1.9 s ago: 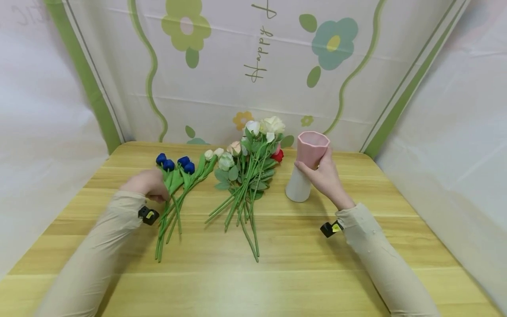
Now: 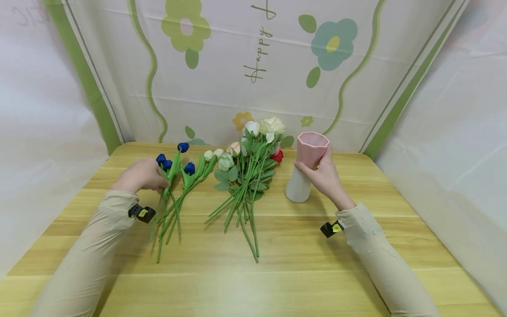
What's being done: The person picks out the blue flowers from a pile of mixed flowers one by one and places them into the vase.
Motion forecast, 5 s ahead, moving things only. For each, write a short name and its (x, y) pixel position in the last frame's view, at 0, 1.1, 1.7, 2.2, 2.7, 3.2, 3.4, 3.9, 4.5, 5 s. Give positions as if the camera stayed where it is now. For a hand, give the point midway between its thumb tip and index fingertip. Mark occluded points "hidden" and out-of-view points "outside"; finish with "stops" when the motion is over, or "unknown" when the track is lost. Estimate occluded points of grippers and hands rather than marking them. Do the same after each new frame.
blue tulip: (170, 180) (177, 159) (186, 154) (201, 157) (214, 161) (227, 165) (230, 167) (235, 167) (241, 169) (241, 171)
left hand: (162, 189) (175, 173) (186, 166) (198, 175) (214, 176) (228, 180) (231, 182) (237, 183) (244, 188) (244, 186)
right hand: (309, 151) (313, 157) (281, 178) (260, 181) (248, 185) (244, 188) (243, 190) (240, 196) (240, 201) (242, 195)

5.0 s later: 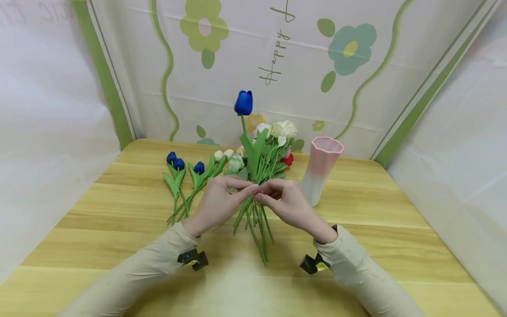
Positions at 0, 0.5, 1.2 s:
blue tulip: (255, 173) (263, 149) (253, 119)
right hand: (255, 198) (273, 169) (272, 136)

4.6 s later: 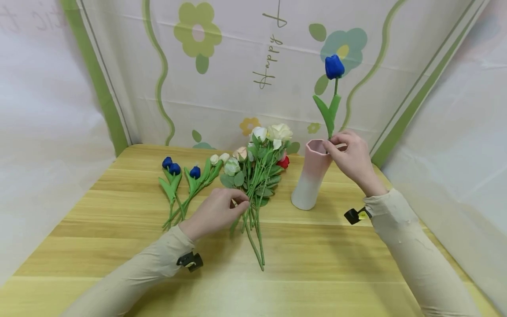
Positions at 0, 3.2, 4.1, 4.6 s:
blue tulip: (330, 130) (315, 148) stops
blue tulip: (172, 196) hidden (184, 163) (208, 164)

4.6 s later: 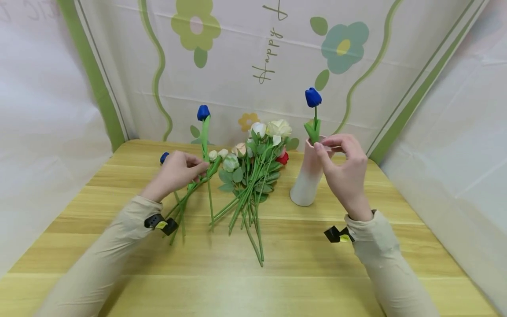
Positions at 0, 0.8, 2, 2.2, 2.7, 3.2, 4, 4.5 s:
blue tulip: (207, 160) (233, 169) (239, 169) (239, 170) (237, 169) (244, 165) (249, 134) (259, 130)
left hand: (206, 170) (234, 180) (241, 180) (241, 179) (240, 180) (246, 186) stops
right hand: (322, 144) (258, 182) (243, 191) (243, 190) (240, 189) (252, 178) (269, 141) (275, 134)

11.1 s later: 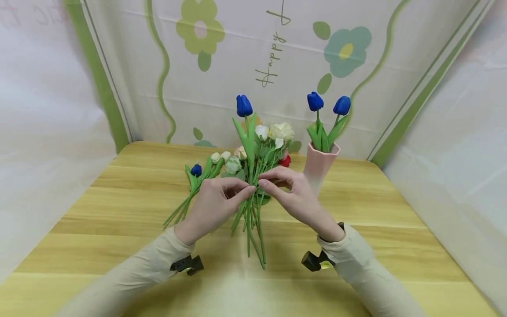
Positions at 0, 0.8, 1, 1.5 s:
blue tulip: (251, 165) (258, 171) (257, 164) (245, 153)
left hand: (254, 193) (256, 204) (251, 207) (244, 211)
right hand: (259, 182) (255, 185) (258, 177) (257, 161)

